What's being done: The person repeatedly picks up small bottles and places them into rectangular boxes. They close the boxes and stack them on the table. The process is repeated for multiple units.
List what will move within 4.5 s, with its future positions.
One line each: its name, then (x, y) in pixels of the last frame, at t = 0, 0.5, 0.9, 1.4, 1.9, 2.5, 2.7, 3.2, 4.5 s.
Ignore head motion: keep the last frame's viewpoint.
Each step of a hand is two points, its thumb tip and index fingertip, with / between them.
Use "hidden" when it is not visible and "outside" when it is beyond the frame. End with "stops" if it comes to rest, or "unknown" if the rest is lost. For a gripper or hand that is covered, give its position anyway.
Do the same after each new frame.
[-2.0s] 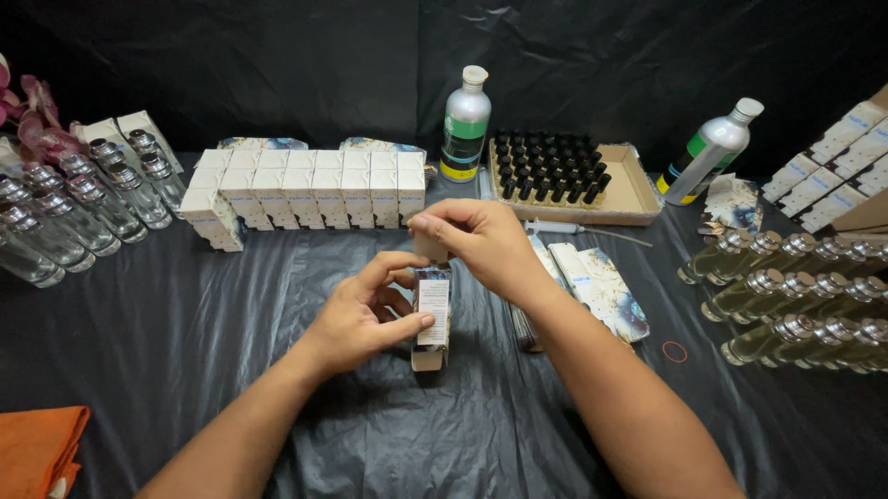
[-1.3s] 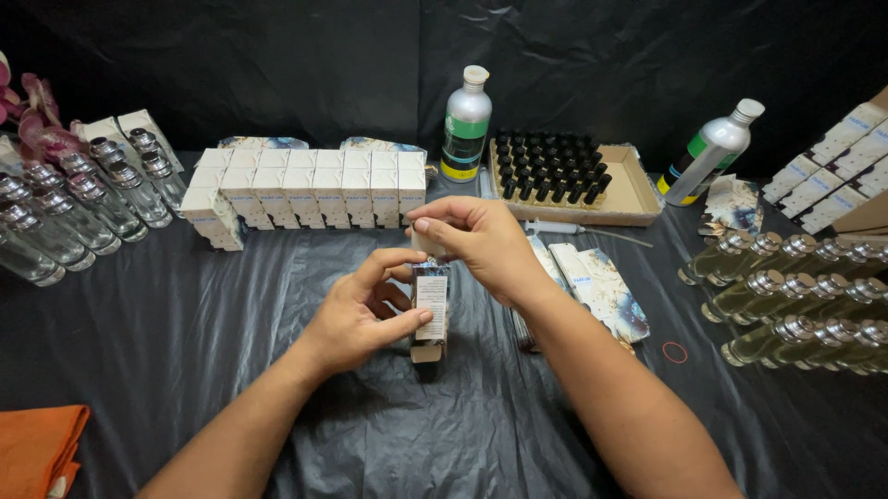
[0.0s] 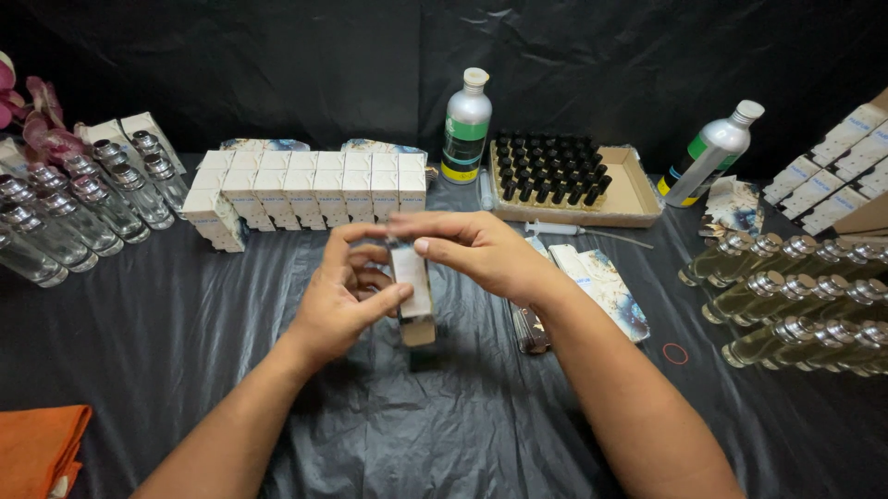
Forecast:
white marble-patterned perfume box: (412, 287) (394, 251) (422, 243) (409, 266) (406, 261) (402, 262) (402, 264) (405, 271) (426, 290)
left hand: (406, 289)/(380, 227) (371, 250)/(351, 224) (413, 297)/(387, 229) (402, 282)/(383, 217) (402, 278)/(384, 214) (398, 276)/(383, 213) (399, 277)/(384, 214) (403, 282)/(397, 227) (426, 303)/(423, 253)
right hand: (415, 244)/(392, 229) (406, 279)/(408, 204) (416, 244)/(430, 156) (407, 251)/(419, 213) (401, 256)/(397, 219) (408, 253)/(403, 218) (409, 255)/(403, 224) (410, 254)/(412, 221) (410, 225)/(413, 211)

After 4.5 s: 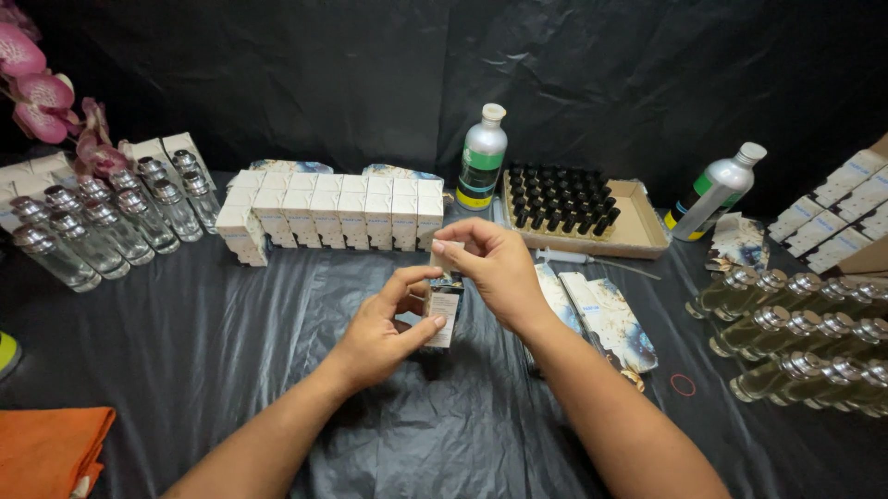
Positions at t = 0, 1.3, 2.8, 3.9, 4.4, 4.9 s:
white marble-patterned perfume box: (441, 309) (434, 302) (417, 283) (430, 296) (429, 296) (424, 288)
small black-capped perfume bottle: (610, 218) (610, 218) (610, 218) (610, 218) (616, 216) (543, 185)
left hand: (441, 321)/(440, 273) (434, 314)/(431, 264) (413, 297)/(391, 226) (425, 312)/(415, 258) (425, 312)/(416, 258) (421, 304)/(407, 254)
right hand: (430, 246)/(433, 233) (444, 232)/(428, 221) (440, 244)/(430, 210) (623, 205)/(618, 192) (607, 222)/(613, 211) (560, 177)/(563, 157)

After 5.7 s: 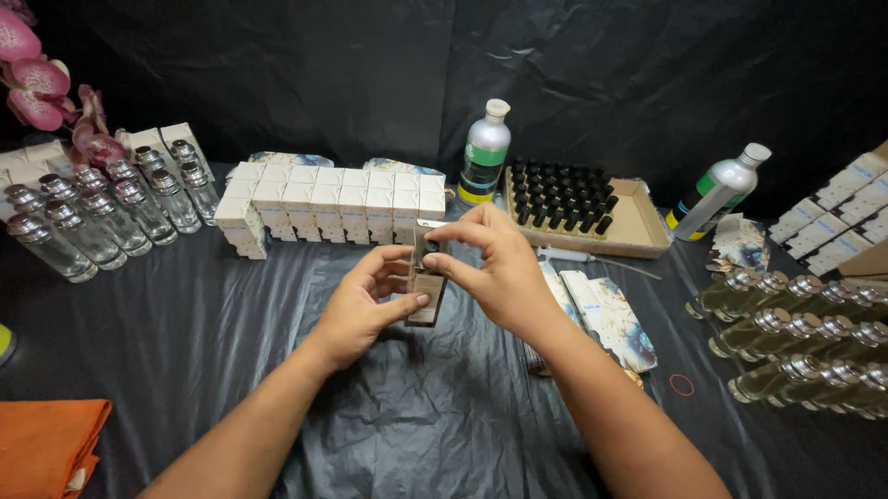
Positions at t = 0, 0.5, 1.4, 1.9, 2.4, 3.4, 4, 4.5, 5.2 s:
white marble-patterned perfume box: (426, 286) (420, 284) (423, 289) (423, 289) (411, 268) (277, 238) (267, 223) stops
left hand: (426, 296)/(417, 247) (420, 290)/(400, 226) (421, 294)/(403, 245) (418, 294)/(403, 241) (417, 276)/(396, 230) (274, 255)/(273, 232) (297, 245)/(206, 193) (293, 247)/(214, 201) (293, 248)/(216, 209)
right hand: (428, 258)/(430, 235) (428, 271)/(427, 243) (439, 249)/(429, 242) (431, 265)/(421, 253) (404, 304)/(429, 260) (440, 304)/(434, 277) (437, 310)/(433, 283) (436, 316)/(432, 286) (440, 310)/(438, 279)

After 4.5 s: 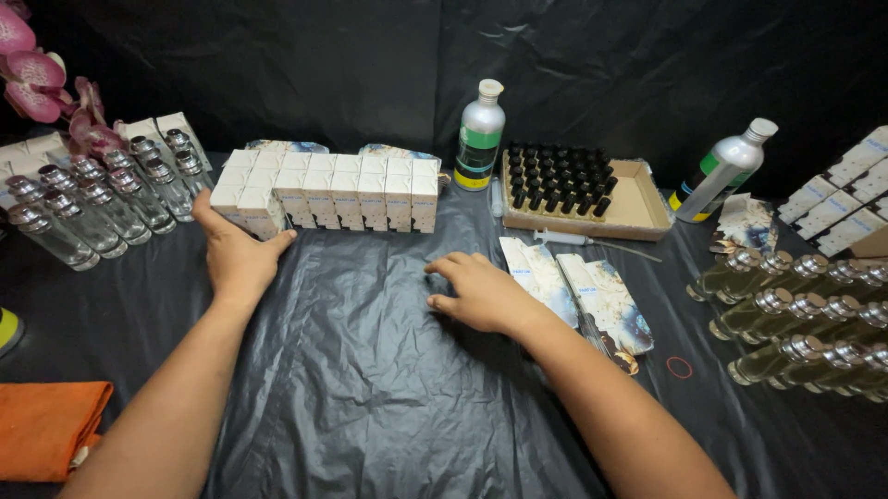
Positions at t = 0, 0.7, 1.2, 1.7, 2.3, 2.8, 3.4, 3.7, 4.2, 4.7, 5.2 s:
white marble-patterned folding carton: (541, 280) (541, 280) (541, 280) (541, 280) (541, 280) (541, 280) (541, 280) (549, 299) (544, 287) (419, 240) (402, 257)
left hand: (289, 235)/(209, 191) (289, 236)/(211, 198) (261, 242)/(212, 203) (254, 240)/(213, 206) (253, 239)/(213, 206) (255, 239)/(212, 206) (237, 228)/(185, 184) (311, 208)/(291, 160) (424, 283)/(433, 247) (434, 279)/(444, 269) (412, 259)/(416, 241)
right hand: (431, 302)/(428, 272) (434, 295)/(433, 264) (435, 301)/(434, 269) (434, 303)/(434, 270) (452, 280)/(448, 249) (533, 246)/(537, 224) (533, 268)/(530, 233) (532, 262)/(526, 231) (540, 245)/(539, 235) (486, 217)/(489, 212) (436, 231)/(440, 234)

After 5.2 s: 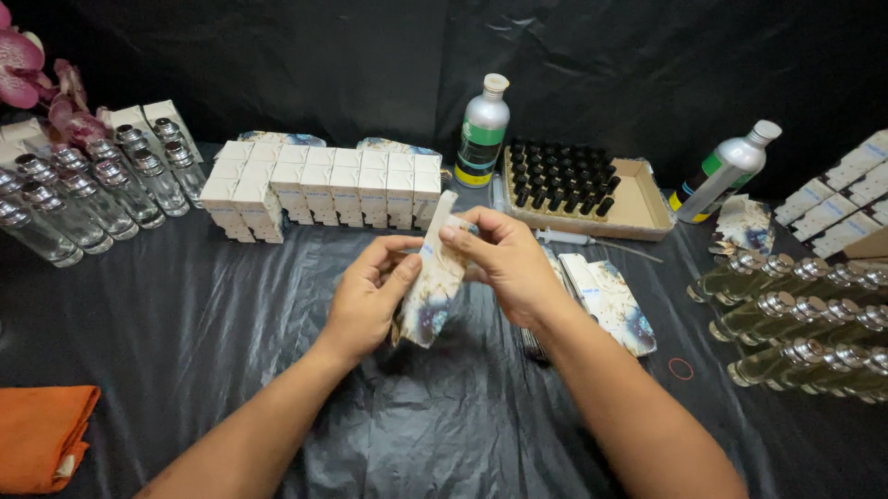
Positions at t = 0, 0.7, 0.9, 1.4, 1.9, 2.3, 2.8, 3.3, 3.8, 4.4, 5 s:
white marble-patterned folding carton: (434, 274) (404, 254) (415, 238) (461, 246) (449, 247) (472, 249) (465, 235) (444, 235) (445, 237) (444, 242) (435, 229)
left hand: (415, 258)/(419, 239) (433, 276)/(429, 252) (438, 277)/(438, 272) (449, 295)/(446, 289) (445, 294)/(442, 287) (450, 303)/(445, 298) (443, 290)/(436, 286) (439, 280)/(433, 278) (437, 282)/(431, 281) (438, 284)/(431, 284) (394, 247)/(378, 228)
right hand: (441, 230)/(445, 234) (421, 252)/(450, 194) (436, 234)/(457, 194) (438, 236)/(443, 229) (439, 233)/(442, 228) (438, 232)/(444, 230) (424, 258)/(430, 250) (425, 270)/(429, 258) (423, 263)/(429, 254) (422, 255)/(424, 246) (470, 206)/(477, 193)

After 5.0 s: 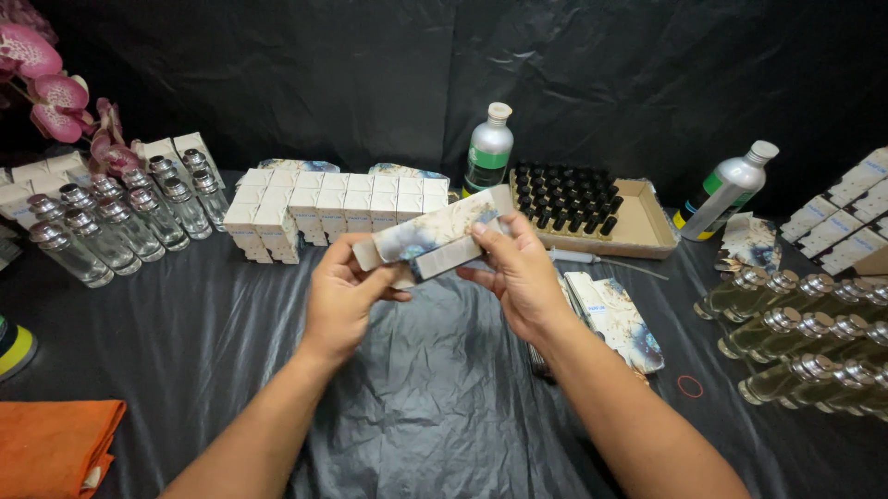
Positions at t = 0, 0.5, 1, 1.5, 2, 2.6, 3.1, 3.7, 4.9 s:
white marble-patterned folding carton: (436, 240) (415, 279) (427, 282) (434, 291) (438, 320) (446, 328) (447, 327) (444, 325) (427, 295)
left hand: (403, 265)/(387, 247) (389, 264)/(395, 260) (400, 268)/(399, 233) (428, 311)/(425, 250) (437, 322)/(440, 274) (446, 333)/(448, 284) (447, 334)/(447, 284) (442, 330)/(445, 279) (422, 297)/(412, 237)
right hand: (474, 225)/(481, 213) (415, 309)/(402, 256) (424, 314)/(428, 252) (439, 298)/(443, 240) (445, 251)/(438, 232) (447, 254)/(448, 242) (445, 258)/(447, 247) (448, 251)/(447, 242) (429, 295)/(431, 223)

